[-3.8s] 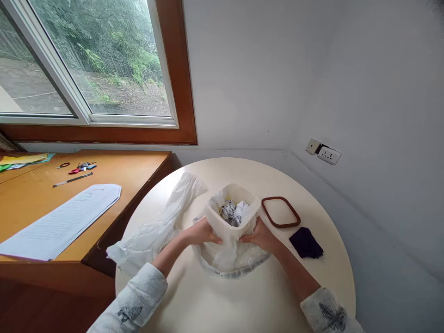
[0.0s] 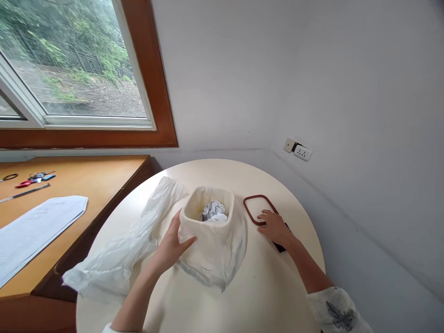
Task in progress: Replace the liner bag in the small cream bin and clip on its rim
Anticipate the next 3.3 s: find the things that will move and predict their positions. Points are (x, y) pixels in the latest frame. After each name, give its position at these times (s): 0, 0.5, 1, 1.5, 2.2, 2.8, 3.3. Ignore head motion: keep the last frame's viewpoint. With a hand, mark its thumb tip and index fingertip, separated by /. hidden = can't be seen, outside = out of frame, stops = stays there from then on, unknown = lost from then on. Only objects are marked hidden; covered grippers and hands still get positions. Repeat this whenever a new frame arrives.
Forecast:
brown square bin rim: (261, 209) (257, 200) (228, 171) (213, 188) (236, 174) (206, 178) (205, 195)
left hand: (194, 234)/(187, 207) (200, 232)/(189, 208) (202, 235)/(181, 210) (198, 235)/(180, 211) (173, 204)/(175, 194) (216, 213)/(222, 206) (177, 211)/(183, 213)
right hand: (260, 227)/(256, 219) (258, 210)/(255, 211) (231, 187)/(227, 185) (230, 203)/(223, 206) (245, 198)/(240, 193) (211, 201)/(211, 200) (237, 177)/(241, 156)

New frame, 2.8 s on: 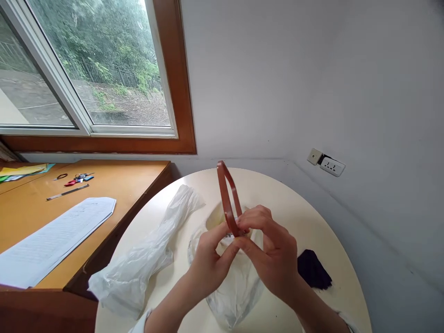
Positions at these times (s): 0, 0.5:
brown square bin rim: (230, 198) (228, 219)
left hand: (240, 241)/(247, 233) (200, 238)/(206, 240)
right hand: (238, 233)/(239, 233) (264, 200)/(269, 175)

